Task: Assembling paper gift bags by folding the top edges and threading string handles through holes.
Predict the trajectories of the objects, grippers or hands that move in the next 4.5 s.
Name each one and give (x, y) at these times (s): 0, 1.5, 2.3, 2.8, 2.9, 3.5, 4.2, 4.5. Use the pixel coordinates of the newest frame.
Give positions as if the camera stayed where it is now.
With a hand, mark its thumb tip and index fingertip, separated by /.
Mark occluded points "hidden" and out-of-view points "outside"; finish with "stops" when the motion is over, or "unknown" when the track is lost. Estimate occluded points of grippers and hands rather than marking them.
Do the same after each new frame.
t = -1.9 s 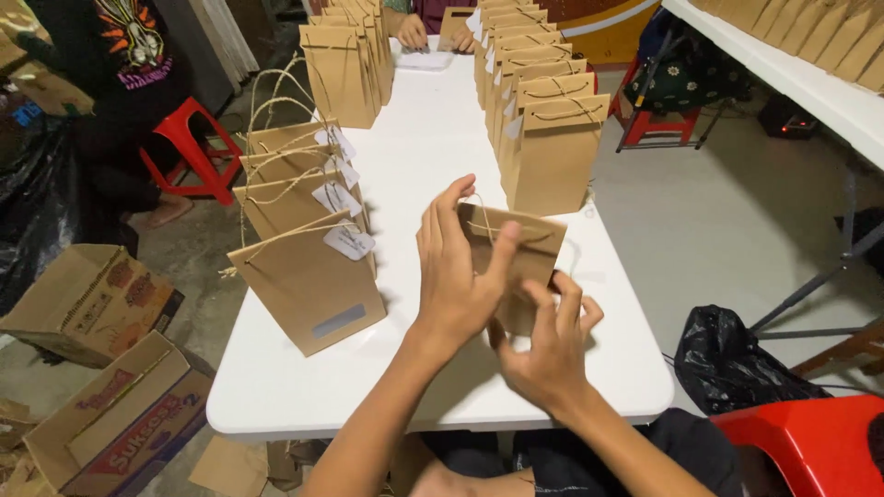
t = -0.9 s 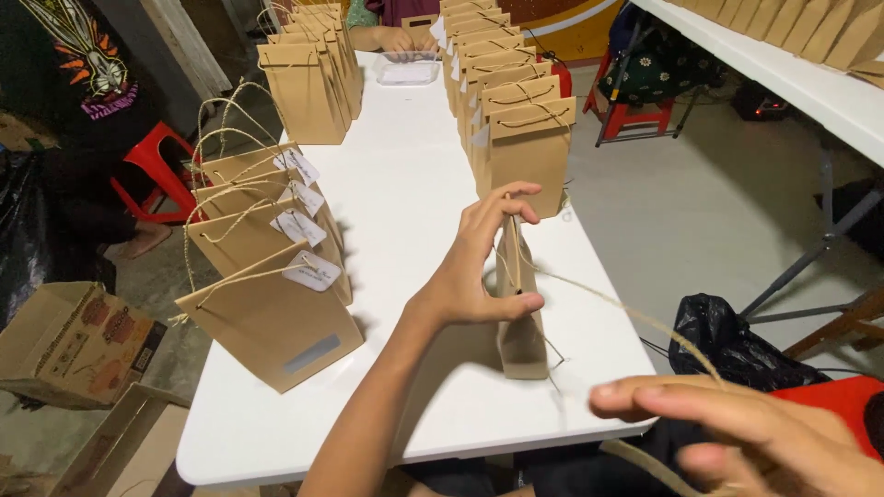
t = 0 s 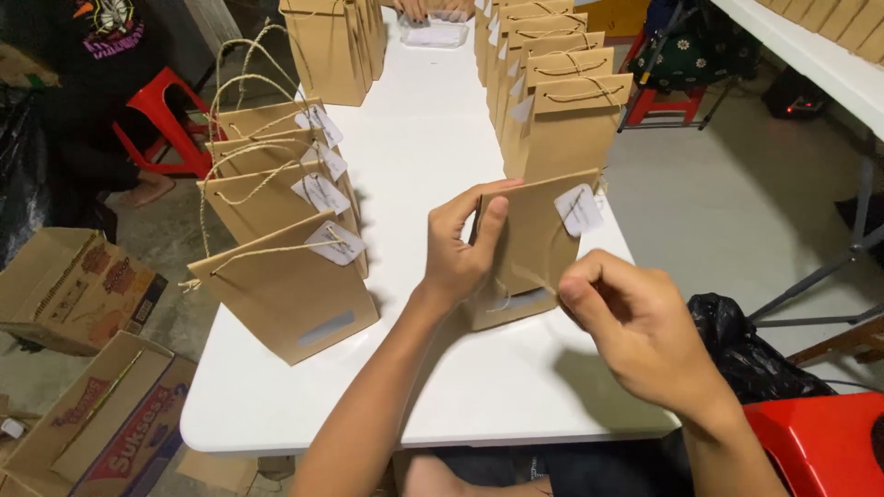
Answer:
brown paper gift bag with string handle and tag: (532, 253) (563, 230) (552, 238) (571, 226) (574, 222) (586, 206) (600, 203) (601, 201)
left hand: (500, 201)/(518, 185) (500, 230)/(505, 213) (509, 222)/(506, 217) (492, 207)/(496, 211) (486, 206)/(492, 208) (434, 190)/(439, 186) (427, 194)/(433, 187) (441, 194)/(445, 197)
right hand: (566, 283)/(576, 316) (544, 216)/(552, 226) (525, 212)/(540, 201) (535, 192)/(553, 184) (539, 184)/(557, 175) (554, 165)/(573, 159) (568, 161)/(593, 147) (514, 224)/(549, 197)

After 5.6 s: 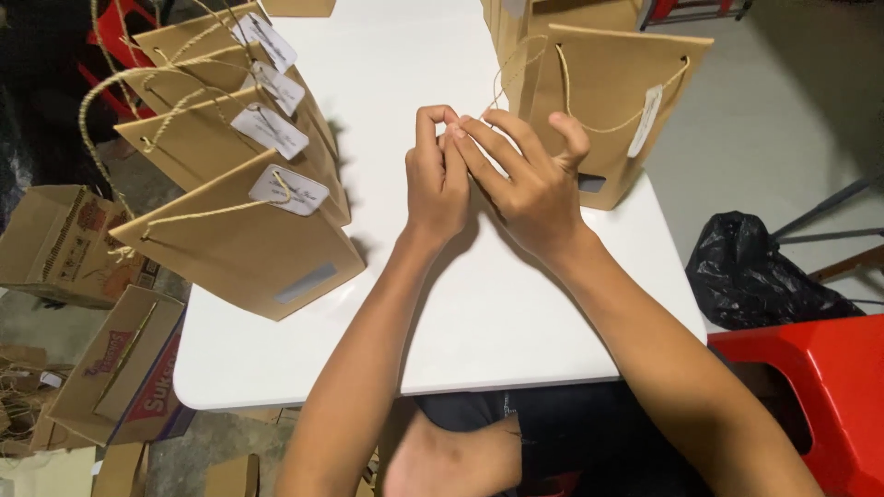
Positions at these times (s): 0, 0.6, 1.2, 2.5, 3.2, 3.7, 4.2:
left hand: (449, 129)/(461, 129) (463, 136)/(475, 135) (448, 131)/(459, 128) (460, 139)/(467, 141) (453, 140)/(458, 108) (479, 130)/(494, 119) (484, 133)/(502, 124)
right hand: (467, 150)/(454, 140) (492, 128)/(491, 130) (483, 154)/(457, 129) (482, 145)/(478, 143) (506, 127)/(496, 125) stops

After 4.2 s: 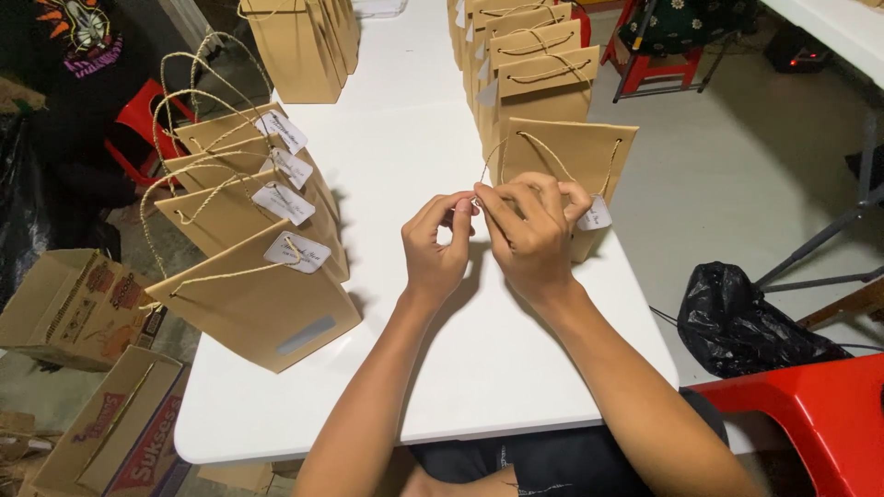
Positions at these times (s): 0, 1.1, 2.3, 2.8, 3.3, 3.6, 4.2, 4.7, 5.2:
left hand: (464, 202)/(478, 195) (450, 186)/(463, 186) (460, 194)/(439, 201) (474, 201)/(456, 181) (477, 204)/(452, 168) (466, 195)/(452, 161) (480, 202)/(463, 166) (473, 198)/(476, 171) (484, 206)/(481, 167)
right hand: (481, 194)/(473, 193) (482, 197)/(470, 193) (475, 204)/(467, 212) (488, 195)/(472, 193) (486, 195)/(474, 194) (492, 194)/(487, 197) (488, 199)/(485, 201) (505, 185)/(494, 187) (506, 185)/(498, 187)

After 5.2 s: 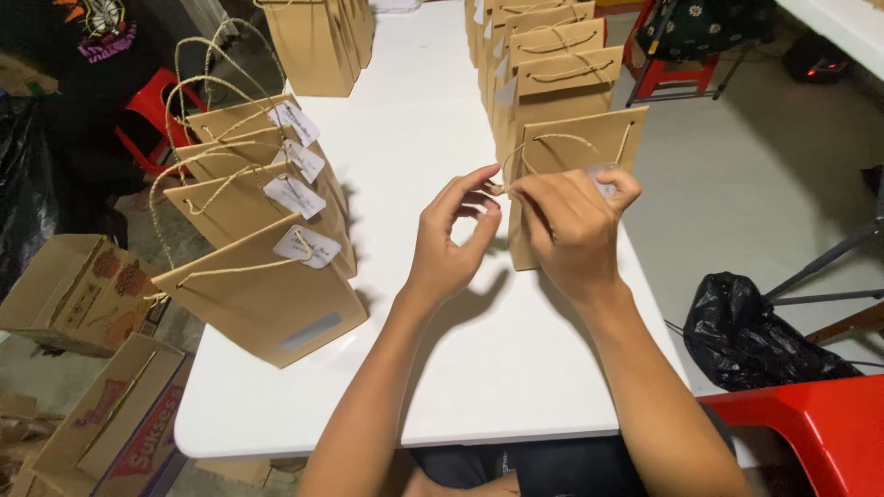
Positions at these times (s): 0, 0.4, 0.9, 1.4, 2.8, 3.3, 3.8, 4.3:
left hand: (499, 207)/(497, 167) (507, 209)/(506, 184) (497, 210)/(500, 205) (493, 201)/(502, 193) (495, 208)/(500, 209) (499, 216)/(497, 219) (497, 217)/(495, 231) (485, 212)/(487, 228)
right hand: (522, 187)/(515, 189) (508, 202)/(502, 202) (518, 194)/(506, 200) (520, 187)/(517, 195) (509, 200)/(516, 203) (510, 199)/(520, 204) (509, 200)/(520, 202) (505, 195)/(510, 199)

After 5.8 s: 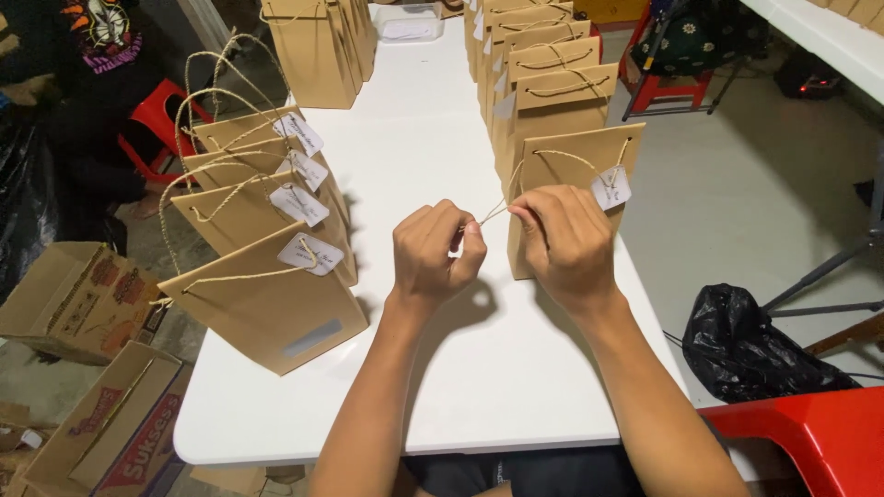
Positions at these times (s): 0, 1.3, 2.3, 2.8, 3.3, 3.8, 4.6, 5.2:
brown paper gift bag with string handle and tag: (573, 196) (573, 196) (573, 196) (558, 214) (517, 220) (504, 227) (507, 216) (467, 217)
left hand: (474, 223)/(471, 241) (492, 225)/(490, 219) (481, 231)/(480, 237) (532, 243)/(451, 188) (495, 241)/(487, 195) (474, 245)/(462, 193) (454, 240)/(465, 216) (437, 241)/(443, 211)
right hand: (511, 205)/(516, 208) (505, 223)/(504, 229) (531, 223)/(546, 182) (605, 172)/(628, 131) (486, 273)/(550, 149) (538, 232)/(535, 224) (621, 211)/(625, 239) (502, 264)/(535, 306)

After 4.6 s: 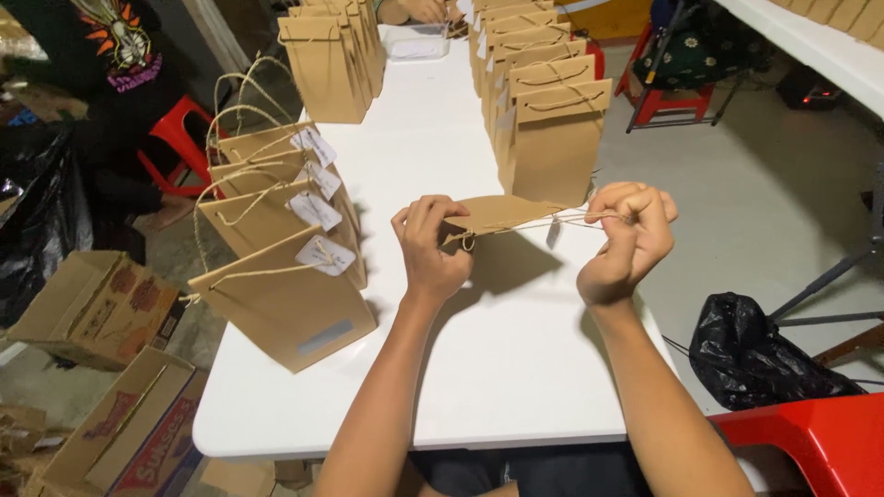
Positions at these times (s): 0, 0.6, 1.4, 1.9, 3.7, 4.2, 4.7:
brown paper gift bag with string handle and tag: (504, 218) (469, 218) (469, 221) (466, 218) outside (223, 406) (269, 339)
left hand: (457, 244)/(467, 221) (441, 244)/(447, 217) (468, 236)/(444, 219) (447, 231)/(435, 218) outside (215, 400)/(220, 362) (316, 374)/(202, 301)
right hand: (610, 213)/(615, 240) (499, 262)/(531, 302) (542, 217)/(537, 201) (593, 214)/(582, 211) outside/(502, 491) (410, 484)/(426, 437) (298, 397)/(330, 294)

